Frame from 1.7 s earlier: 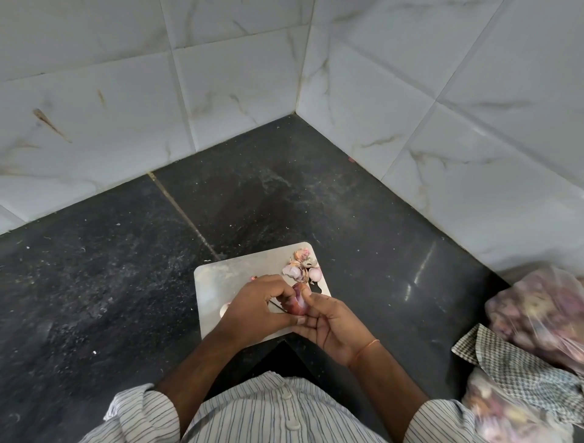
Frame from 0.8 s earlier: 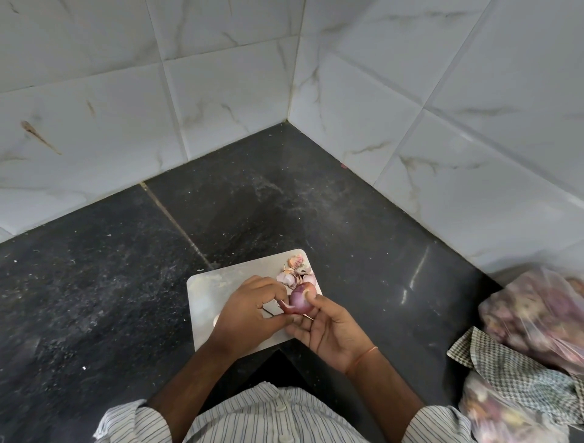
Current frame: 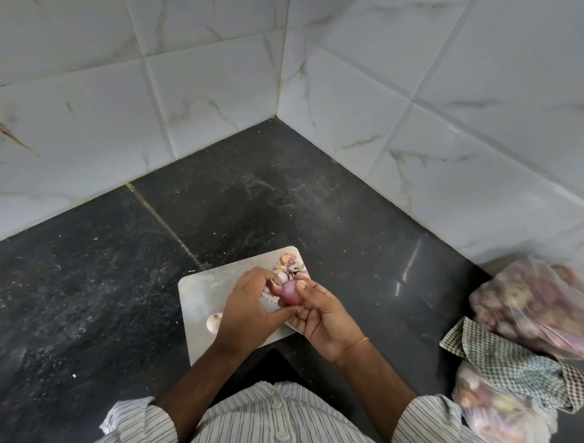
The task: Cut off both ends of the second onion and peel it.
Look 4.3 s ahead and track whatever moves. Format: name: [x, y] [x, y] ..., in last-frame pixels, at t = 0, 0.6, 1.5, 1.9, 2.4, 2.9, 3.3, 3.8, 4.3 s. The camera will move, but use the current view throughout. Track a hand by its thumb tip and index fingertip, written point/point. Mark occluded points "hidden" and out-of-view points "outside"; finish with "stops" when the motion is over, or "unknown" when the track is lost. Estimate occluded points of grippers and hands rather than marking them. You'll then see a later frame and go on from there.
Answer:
purple onion: [292, 292] [293, 285] [289, 287] [291, 304] [295, 313] [292, 306] [283, 306] [285, 295] [283, 296]
left hand: [297, 308]/[281, 289] [297, 299]/[286, 279] [295, 301]/[286, 296] [287, 316]/[282, 306] [298, 331]/[282, 305] [301, 321]/[284, 307] [292, 320]/[279, 309] [288, 313]/[279, 306] [281, 318]/[268, 308]
right hand: [294, 287]/[286, 283] [301, 279]/[286, 282] [297, 280]/[278, 293] [290, 296]/[280, 298] [293, 304]/[281, 310] [292, 299]/[280, 303] [284, 299]/[274, 303] [288, 288]/[275, 293] [286, 296]/[274, 300]

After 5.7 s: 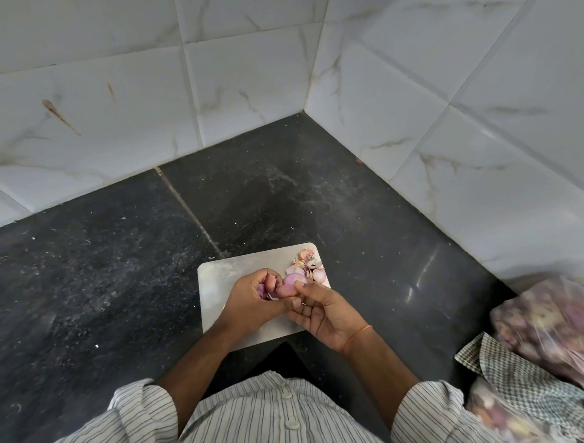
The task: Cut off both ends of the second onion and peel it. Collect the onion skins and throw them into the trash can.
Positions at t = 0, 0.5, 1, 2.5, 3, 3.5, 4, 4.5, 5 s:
purple onion: [293, 285] [300, 281] [322, 279] [285, 314] [271, 308] [271, 307] [274, 310] stops
small pale peeled onion: [231, 310] [231, 310] [231, 310] [231, 310] [235, 311] [243, 310] stops
left hand: [295, 303]/[275, 295] [296, 308]/[295, 304] [286, 296]/[289, 279] [226, 336]/[221, 302] [242, 318]/[239, 299] [246, 317]/[248, 297] [247, 313]/[246, 293] [240, 278]/[242, 267] [258, 262]/[260, 258]
right hand: [295, 287]/[284, 288] [302, 279]/[294, 280] [325, 277]/[323, 276] [278, 323]/[282, 302] [269, 316]/[263, 296] [272, 309]/[263, 295] [278, 318]/[266, 298] [264, 284]/[257, 277] [282, 272]/[278, 272]

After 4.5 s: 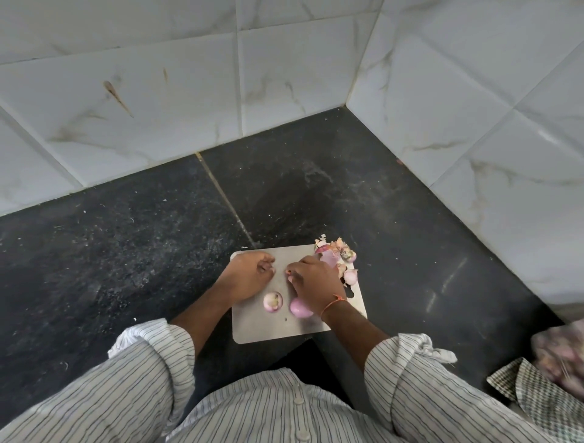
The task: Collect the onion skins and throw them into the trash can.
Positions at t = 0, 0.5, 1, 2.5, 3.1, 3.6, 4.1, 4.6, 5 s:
bunch of onion skins: [337, 256] [337, 256] [329, 261] [294, 254] [300, 258] [297, 258] [290, 260] [295, 260] [300, 259]
left hand: [271, 270]/[273, 260] [290, 256]/[292, 252] [314, 248]/[320, 248] [289, 249]/[303, 241] [294, 241]/[308, 247] [290, 243]/[307, 249] [283, 245]/[301, 249] [289, 246]/[307, 248] [293, 243]/[312, 248]
right hand: [294, 279]/[287, 271] [313, 270]/[309, 268] [341, 256]/[346, 247] [322, 279]/[328, 290] [319, 255]/[320, 254] [352, 274]/[352, 242] [356, 280]/[325, 241] [345, 266]/[333, 257] [329, 258]/[325, 249]

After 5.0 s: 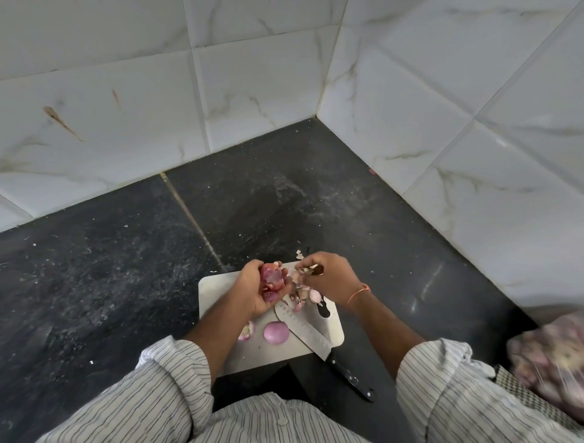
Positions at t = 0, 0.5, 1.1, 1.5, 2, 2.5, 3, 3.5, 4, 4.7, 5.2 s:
bunch of onion skins: [273, 280] [280, 281] [268, 282] [269, 283] [272, 288] [267, 283] [276, 284] [275, 286] [276, 289] [250, 284] [252, 284]
left hand: [264, 265]/[284, 269] [271, 264]/[289, 274] [261, 266]/[282, 272] [260, 268]/[282, 271] [278, 269]/[288, 278] [268, 275]/[278, 278] [272, 272]/[292, 275] [271, 271]/[288, 271] [279, 273]/[295, 276] [250, 273]/[268, 273] [250, 274]/[268, 276]
right hand: [301, 279]/[297, 271] [300, 281]/[299, 266] [311, 309]/[290, 263] [298, 306]/[289, 294] [288, 290]/[289, 280] [262, 297]/[258, 276] [298, 270]/[297, 266] [320, 315]/[310, 309] [276, 272]/[274, 268] [295, 291]/[288, 285] [294, 321]/[295, 293]

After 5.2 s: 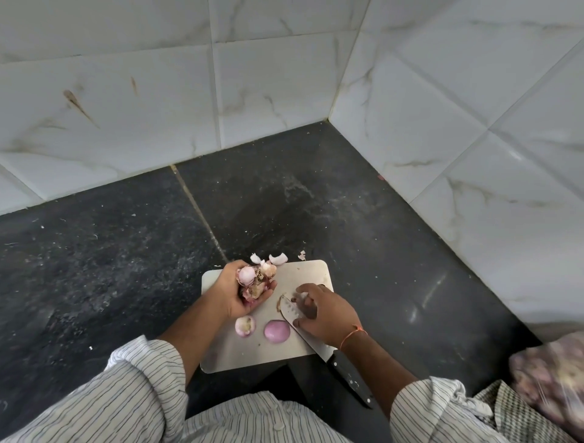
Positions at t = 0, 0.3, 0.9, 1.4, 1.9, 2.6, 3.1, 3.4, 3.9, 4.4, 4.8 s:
bunch of onion skins: [255, 280] [257, 282] [235, 287] [233, 295] [266, 292] [276, 304] [284, 290] [271, 290] [254, 292] [263, 295] [271, 299]
left hand: [255, 270]/[272, 274] [257, 272]/[274, 277] [233, 275]/[250, 279] [236, 280]/[251, 285] [269, 275]/[283, 281] [277, 288]/[282, 294] [284, 275]/[299, 274] [270, 275]/[284, 273] [252, 278]/[266, 275] [261, 279]/[275, 283] [277, 279]/[284, 290]
right hand: [296, 321]/[298, 293] [307, 331]/[308, 303] [295, 275]/[292, 263] [265, 269]/[256, 269] [270, 274]/[263, 270] [283, 307]/[269, 302] [317, 265]/[310, 255] [311, 258]/[296, 243] [310, 253]/[306, 255] [288, 268]/[285, 266] [274, 287]/[270, 290]

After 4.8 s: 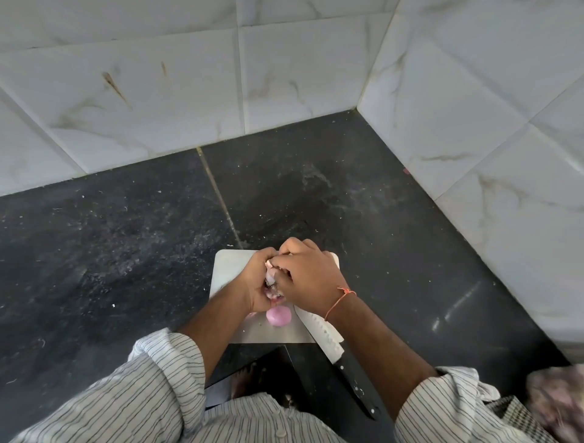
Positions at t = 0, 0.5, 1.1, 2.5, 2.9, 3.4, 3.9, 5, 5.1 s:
bunch of onion skins: [273, 279] [278, 277] [261, 280] [258, 268] [267, 274] [266, 267] [240, 265] [222, 270] [225, 270]
left hand: [281, 262]/[285, 272] [285, 260]/[300, 266] [264, 265]/[278, 266] [261, 253]/[275, 257] [275, 256]/[284, 268] [271, 252]/[283, 250] [246, 250]/[261, 247] [228, 255]/[240, 254] [231, 255]/[244, 255]
right hand: [276, 268]/[273, 271] [279, 273]/[278, 248] [306, 289]/[299, 283] [296, 275]/[295, 282] [278, 262]/[271, 254] [311, 250]/[301, 244] [297, 275]/[293, 277] [274, 241]/[277, 245] [274, 243]/[276, 248]

